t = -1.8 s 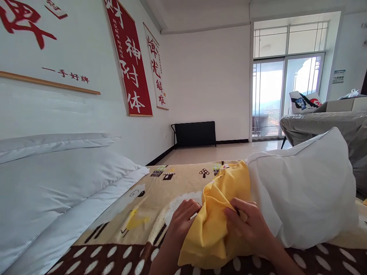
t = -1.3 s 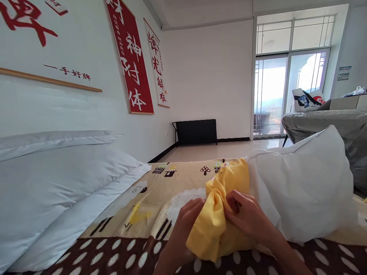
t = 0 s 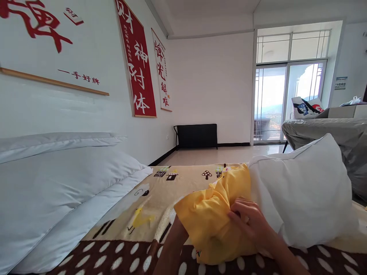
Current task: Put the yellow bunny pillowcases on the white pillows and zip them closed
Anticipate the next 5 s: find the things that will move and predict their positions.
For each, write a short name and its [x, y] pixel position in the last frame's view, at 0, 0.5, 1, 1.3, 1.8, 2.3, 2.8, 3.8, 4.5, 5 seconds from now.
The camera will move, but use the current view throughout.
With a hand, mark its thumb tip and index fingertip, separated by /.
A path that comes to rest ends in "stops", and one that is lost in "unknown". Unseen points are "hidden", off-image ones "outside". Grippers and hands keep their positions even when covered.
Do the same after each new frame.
yellow bunny pillowcase: [218, 214] [206, 223] [209, 218] [210, 221] [213, 220] [212, 227] [207, 228] [210, 229] [211, 215] [216, 225]
white pillow: [295, 195] [305, 207] [309, 218] [312, 220] [302, 237] [294, 236] [287, 242] [283, 252] [296, 243] [341, 260]
right hand: [232, 208]/[237, 217] [199, 201]/[206, 210] [205, 165]/[209, 172] [203, 165]/[205, 173] [201, 169]/[214, 174] [194, 201]/[199, 196] [190, 194]/[200, 200] [189, 182]/[194, 186] [221, 177]/[237, 175] unknown

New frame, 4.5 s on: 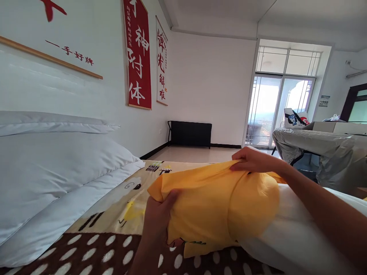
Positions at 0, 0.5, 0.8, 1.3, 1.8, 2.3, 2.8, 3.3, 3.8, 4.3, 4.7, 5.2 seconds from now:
yellow bunny pillowcase: [221, 206] [225, 215] [216, 213] [209, 205] [203, 204] [195, 206] [204, 210] [210, 191] [211, 186] [216, 186] stops
white pillow: [298, 229] [333, 241] [329, 233] [304, 213] [288, 202] [277, 209] [276, 202] [277, 194] [266, 186] [258, 185] [258, 191] [260, 191]
left hand: [182, 187]/[179, 182] [181, 188]/[173, 182] [201, 205]/[191, 192] [191, 189]/[184, 181] [172, 183]/[169, 179] [157, 182]/[154, 182] [189, 188]/[188, 183] [196, 192]/[191, 198] unknown

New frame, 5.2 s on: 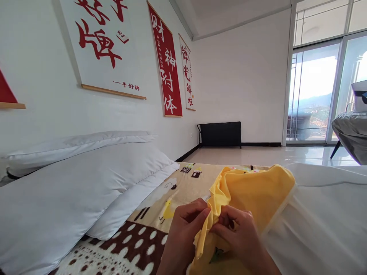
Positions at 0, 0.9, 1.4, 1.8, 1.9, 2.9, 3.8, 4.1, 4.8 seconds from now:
yellow bunny pillowcase: [244, 202] [242, 201] [247, 198] [247, 199] [246, 198] [212, 211] [219, 189] [211, 198] [209, 169]
white pillow: [315, 222] [320, 227] [323, 224] [315, 220] [315, 221] [314, 223] outside outside outside
left hand: [211, 206]/[209, 225] [213, 210]/[209, 211] [225, 237]/[222, 212] [220, 215]/[223, 224] [219, 215]/[220, 224] [160, 208]/[165, 199] [186, 144]/[179, 147] [180, 144]/[174, 149] [176, 28]/[152, 53]
right hand: [207, 225]/[220, 233] [216, 217]/[214, 224] [227, 210]/[224, 213] [223, 217]/[220, 220] [223, 218]/[219, 218] [221, 168]/[225, 172] [261, 152]/[260, 151] [313, 242]/[283, 196] [336, 164]/[326, 161]

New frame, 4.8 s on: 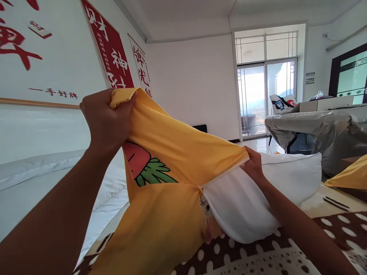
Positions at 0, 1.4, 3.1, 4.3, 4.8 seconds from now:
yellow bunny pillowcase: [169, 176] [146, 194] [160, 209] [149, 219] [205, 139]
white pillow: [252, 195] [216, 192] [212, 202] [196, 195] [172, 169]
left hand: [137, 97]/[121, 113] [113, 170]/[112, 172] [175, 207]/[169, 205] [191, 214]/[185, 191] [211, 208]/[207, 192]
right hand: [239, 157]/[236, 156] [193, 184]/[191, 182] unknown

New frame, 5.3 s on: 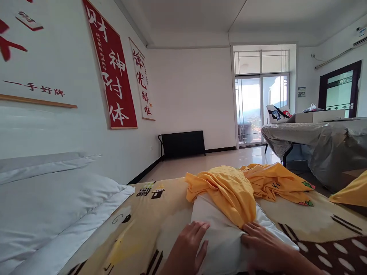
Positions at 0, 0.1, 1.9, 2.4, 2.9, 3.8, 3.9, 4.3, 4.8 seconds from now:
yellow bunny pillowcase: [227, 191] [227, 191] hidden [223, 219] [206, 216] [203, 218] [204, 217] [205, 229] [205, 228]
white pillow: [227, 228] [228, 228] [206, 220] [206, 220] [206, 220] [206, 220] [206, 220] [211, 242] [219, 256]
left hand: [203, 242]/[212, 225] [206, 226]/[217, 209] unknown

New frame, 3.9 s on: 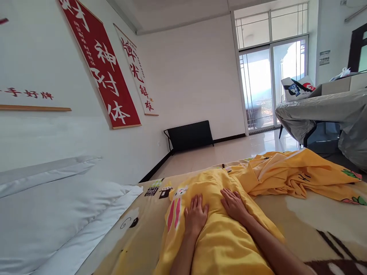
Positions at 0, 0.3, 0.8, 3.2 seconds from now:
yellow bunny pillowcase: [215, 222] [218, 240] [217, 254] outside
white pillow: [218, 229] [227, 258] outside outside
left hand: [206, 205]/[201, 195] [192, 249]/[190, 229] outside outside
right hand: [223, 199]/[221, 191] [260, 234]/[254, 218] outside outside/[347, 236]

